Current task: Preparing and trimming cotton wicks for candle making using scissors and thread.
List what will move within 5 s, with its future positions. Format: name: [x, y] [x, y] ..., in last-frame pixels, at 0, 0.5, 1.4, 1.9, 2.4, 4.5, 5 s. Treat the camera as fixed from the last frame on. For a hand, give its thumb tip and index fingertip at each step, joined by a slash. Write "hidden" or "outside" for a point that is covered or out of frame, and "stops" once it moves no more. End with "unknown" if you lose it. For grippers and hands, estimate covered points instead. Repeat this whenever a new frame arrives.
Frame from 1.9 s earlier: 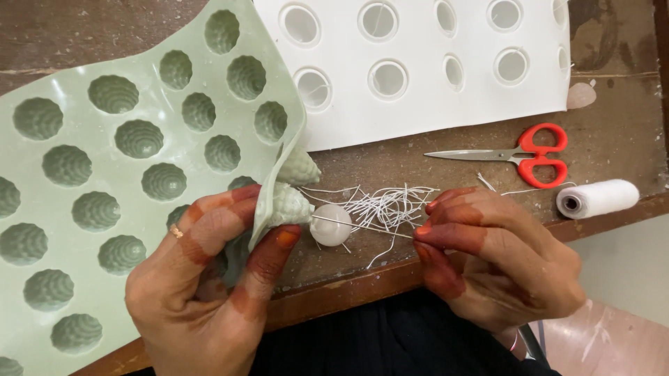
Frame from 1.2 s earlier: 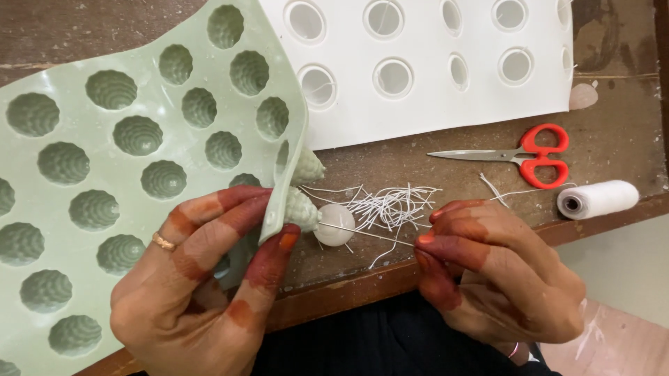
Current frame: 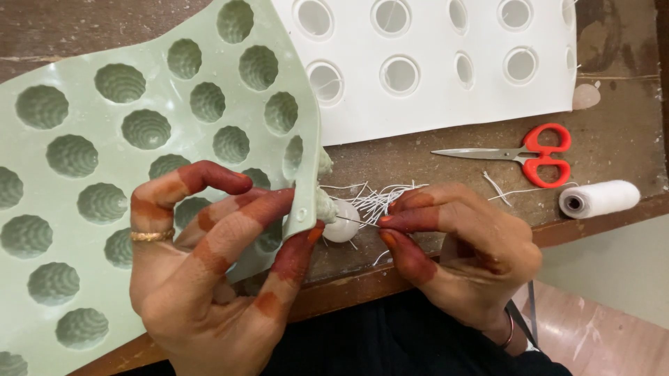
green silicone mold: [136, 173] [139, 175] [134, 179] [141, 174] [134, 109] stops
white silicone mold: [424, 47] [424, 47] [424, 47] [424, 47] [433, 28] hidden outside
long metal needle: [337, 216] [316, 214] [335, 232] [313, 251] [304, 227] stops
left hand: [313, 233]/[280, 193] [324, 230]/[295, 192] [255, 232]/[244, 206] [251, 245]/[251, 211] [197, 37]/outside unknown
right hand: [387, 229]/[395, 210] [375, 237]/[382, 221] [396, 220]/[395, 185] [597, 90]/[614, 56] [575, 50]/[590, 6] unknown

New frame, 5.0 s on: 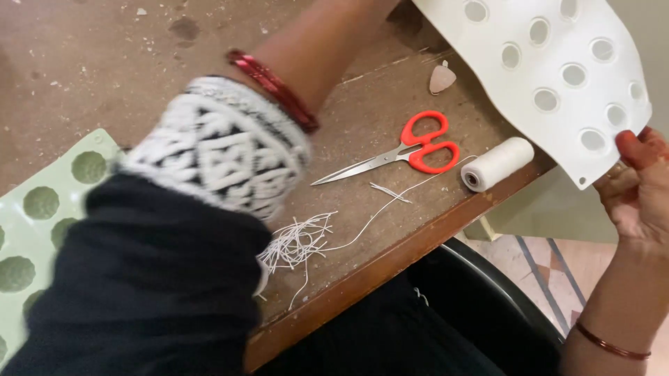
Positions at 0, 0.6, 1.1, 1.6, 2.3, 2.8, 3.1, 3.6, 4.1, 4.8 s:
green silicone mold: [37, 235] [37, 235] [37, 235] [37, 235] [37, 235] [35, 301] [30, 305] [23, 310] [23, 312] [17, 313]
white silicone mold: [549, 63] [485, 58] stops
long metal needle: [192, 324] [192, 324] [192, 324] hidden hidden hidden hidden [180, 278] [173, 287] hidden
left hand: [50, 94]/[63, 87] [99, 98]/[117, 92] [166, 298]/[145, 273] [201, 271]/[168, 268] [206, 290]/[198, 276] [216, 275]/[176, 264] [215, 279]/[183, 264] [197, 280]/[168, 268] [185, 284]/[151, 279] [193, 287]/[155, 299]
right hand: [629, 142]/[617, 130] [387, 180]/[392, 151] [252, 282]/[224, 241] [228, 277]/[208, 257] [223, 251]/[211, 239] [213, 278]/[197, 261] [214, 275]/[200, 243] [215, 324]/[237, 252] [220, 278]/[236, 264] [237, 262]/[254, 250]

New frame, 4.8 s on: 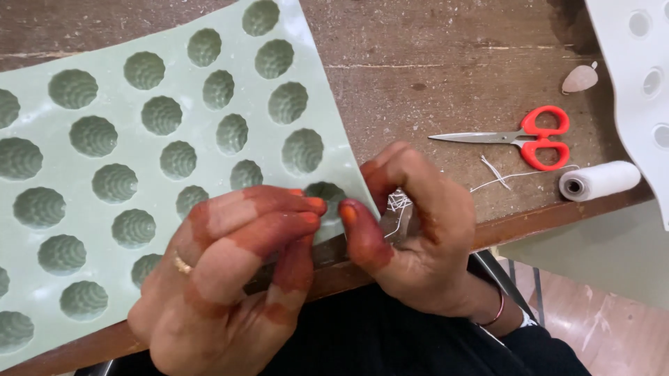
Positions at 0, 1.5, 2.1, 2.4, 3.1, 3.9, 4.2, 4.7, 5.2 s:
green silicone mold: [141, 175] [140, 164] [121, 174] [115, 172] [115, 172] [126, 161] [125, 159] [124, 160] [128, 156]
long metal needle: hidden hidden [507, 106] [483, 121] [445, 148] [428, 140] [429, 144] [428, 141] [443, 145]
single white cotton wick: hidden hidden hidden hidden hidden [335, 203] [336, 202] [298, 184] [300, 180]
left hand: [314, 210]/[293, 208] [343, 211]/[351, 169] [327, 221]/[327, 180] [300, 204]/[304, 186] [301, 181]/[290, 181] [297, 200]/[282, 169] [291, 189]/[277, 165] [284, 190]/[268, 161] [280, 170]/[269, 152]
right hand: [346, 201]/[372, 194] [398, 153]/[401, 148] [529, 110]/[510, 116] [502, 113]/[492, 128] [460, 135]/[457, 138] [429, 137]/[427, 144] [427, 139]/[425, 146] [424, 144]/[420, 140] [335, 220]/[344, 190]

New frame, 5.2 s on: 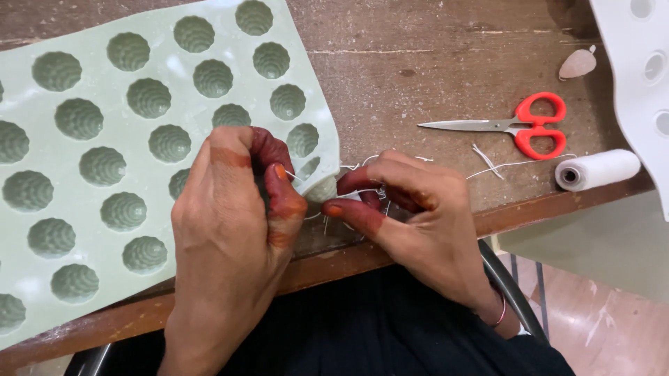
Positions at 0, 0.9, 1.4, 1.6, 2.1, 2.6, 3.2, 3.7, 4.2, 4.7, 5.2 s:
green silicone mold: [125, 160] [127, 164] [127, 164] [122, 173] [110, 173] [109, 170] [112, 170] [126, 172] stops
long metal needle: [440, 142] [465, 148] hidden hidden hidden hidden hidden hidden hidden hidden hidden
bunch of cut white wicks: [374, 180] [374, 180] [374, 180] [374, 180] [373, 185] [450, 123] [450, 123] [450, 123] [470, 133] [428, 169] [417, 171]
single white cotton wick: [298, 180] [312, 186] [312, 198] [313, 203] [313, 215] stops
single white cotton wick: hidden hidden hidden hidden hidden hidden hidden hidden hidden [415, 166] [391, 162]
round white wax candle: [358, 213] [358, 213] [358, 213] [348, 224] [328, 242] stops
left hand: [278, 171]/[267, 153] [288, 177]/[274, 162] [342, 215]/[314, 180] [332, 225]/[324, 198] [228, 174]/[210, 177] [221, 174]/[192, 178] [259, 174]/[234, 180] [339, 221]/[323, 190] [351, 204]/[337, 188] [412, 178]/[398, 151] [358, 159]/[347, 146]
right hand: [334, 219]/[342, 189] [408, 176]/[425, 145] [464, 148]/[480, 121] [452, 159]/[460, 137] [383, 193]/[389, 160] [402, 185]/[404, 155] [458, 143]/[469, 123] [458, 134]/[468, 108] [437, 127]/[444, 109] [430, 169]/[436, 147] [429, 176]/[430, 157]

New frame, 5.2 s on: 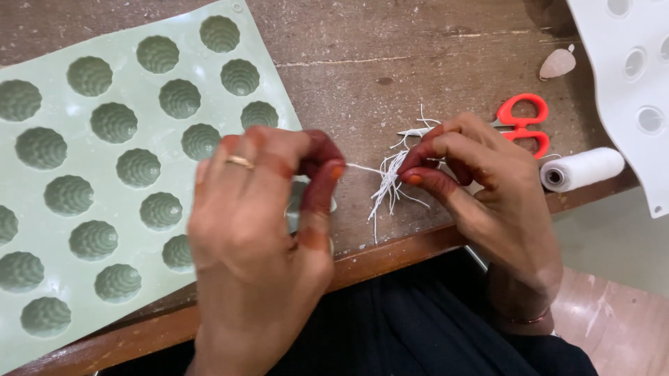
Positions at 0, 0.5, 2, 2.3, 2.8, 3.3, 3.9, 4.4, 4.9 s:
long metal needle: hidden hidden [364, 104] [357, 113] [356, 165] [347, 199] [338, 233] [337, 227] [351, 182]
bunch of cut white wicks: [392, 175] [422, 144] [424, 113] stops
single white cotton wick: [363, 168] [319, 170] [387, 143] [372, 157] [367, 155] [365, 174] [378, 173] [375, 178] [367, 179]
left hand: [331, 166]/[317, 155] [288, 169]/[266, 169] [353, 217]/[367, 208] [335, 220]/[343, 212] [351, 253]/[351, 235] [305, 187]/[287, 152] [339, 201]/[319, 154] [338, 198]/[307, 150] [344, 197]/[307, 152]
right hand: [409, 178]/[409, 159] [412, 187]/[418, 162] [387, 109]/[369, 117] [373, 119]/[354, 130] [387, 121]/[363, 133] [371, 174]/[374, 161] [387, 173]/[394, 164] [385, 179]/[392, 175] [377, 181]/[384, 179]

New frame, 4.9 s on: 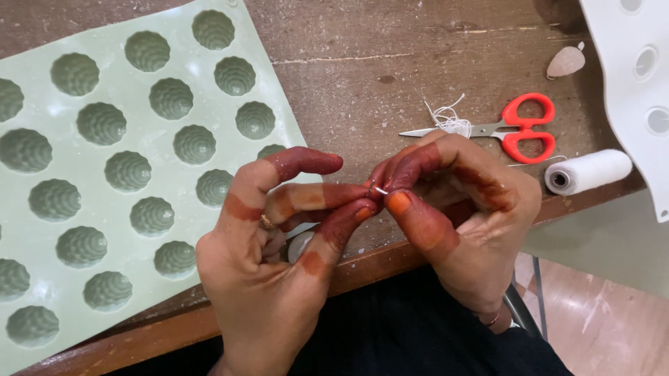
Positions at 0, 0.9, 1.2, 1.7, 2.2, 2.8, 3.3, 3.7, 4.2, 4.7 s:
long metal needle: [367, 195] [374, 190] [374, 189] [379, 189] hidden hidden hidden hidden hidden [379, 217]
single white cotton wick: [383, 191] [383, 189] [382, 188] [386, 187] [381, 186] [388, 189] [396, 191] [384, 199] [396, 193] [391, 208]
left hand: [358, 210]/[321, 161] [363, 205]/[323, 167] [364, 205]/[324, 167] [367, 204]/[329, 168] [362, 206]/[345, 181] [374, 199]/[364, 188] [379, 197]/[361, 182] [378, 195]/[362, 178] [368, 192]/[354, 173] [380, 215]/[350, 179]
right hand: [393, 194]/[401, 192] [392, 189]/[403, 193] [393, 189]/[403, 194] [391, 187]/[406, 188] [385, 192]/[402, 186] [398, 211]/[402, 174] [432, 202]/[431, 162] [384, 218]/[399, 179] [401, 239]/[418, 150] [399, 194]/[408, 176]

